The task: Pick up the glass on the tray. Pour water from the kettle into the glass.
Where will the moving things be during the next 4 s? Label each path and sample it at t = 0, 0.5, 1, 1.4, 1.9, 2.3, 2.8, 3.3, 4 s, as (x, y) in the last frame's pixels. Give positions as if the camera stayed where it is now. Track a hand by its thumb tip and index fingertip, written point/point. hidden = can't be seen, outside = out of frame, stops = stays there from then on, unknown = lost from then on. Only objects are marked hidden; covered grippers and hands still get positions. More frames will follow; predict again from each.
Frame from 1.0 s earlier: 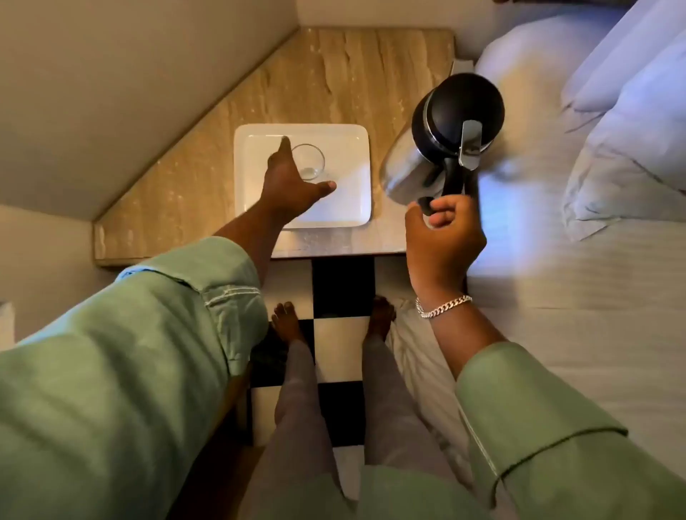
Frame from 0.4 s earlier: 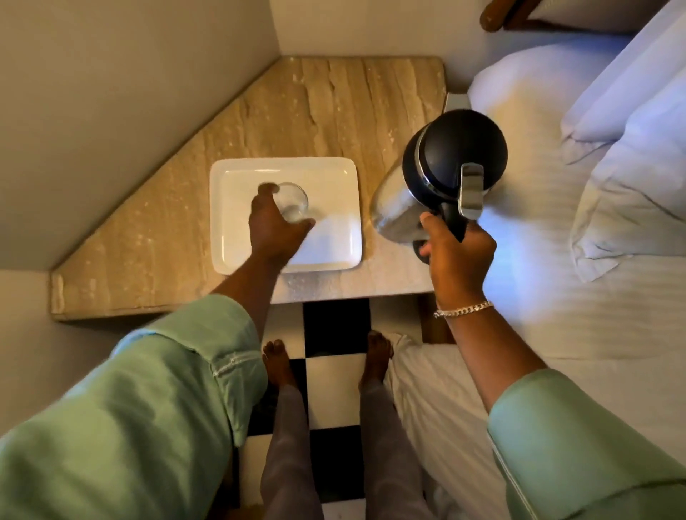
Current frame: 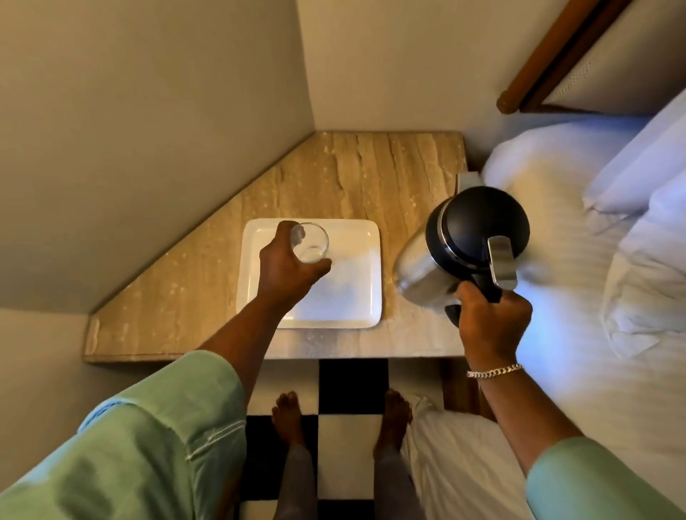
clear drinking glass: (309, 244) (298, 171) outside hidden hidden hidden outside outside outside
steel kettle with black lid: (456, 252) (468, 220) hidden hidden hidden hidden hidden hidden hidden
left hand: (330, 261)/(304, 234) (328, 189)/(291, 136) outside unknown
right hand: (462, 286)/(465, 280) (514, 255)/(511, 271) unknown

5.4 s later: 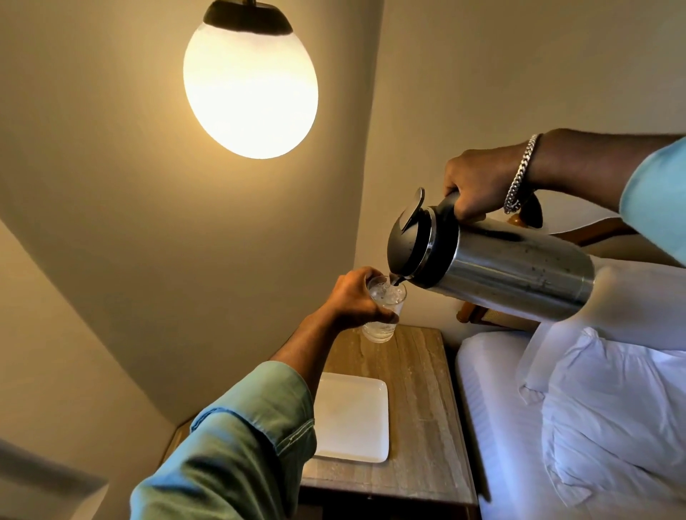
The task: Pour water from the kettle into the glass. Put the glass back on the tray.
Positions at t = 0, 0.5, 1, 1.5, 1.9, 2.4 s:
clear drinking glass: (383, 310) (386, 306) (374, 349) (350, 398) stops
steel kettle with black lid: (491, 265) (468, 309) (440, 367) (429, 395) (427, 400) (425, 405)
left hand: (398, 318)/(384, 281) (404, 316)/(385, 281) (393, 367)/(372, 335) (366, 412)/(347, 385) (362, 413)/(343, 390) (366, 418)/(331, 378)
right hand: (464, 219)/(468, 219) (498, 274)/(506, 276) (470, 376)/(476, 385) (446, 411)/(446, 410) (443, 415)/(447, 410) (435, 426)/(438, 418)

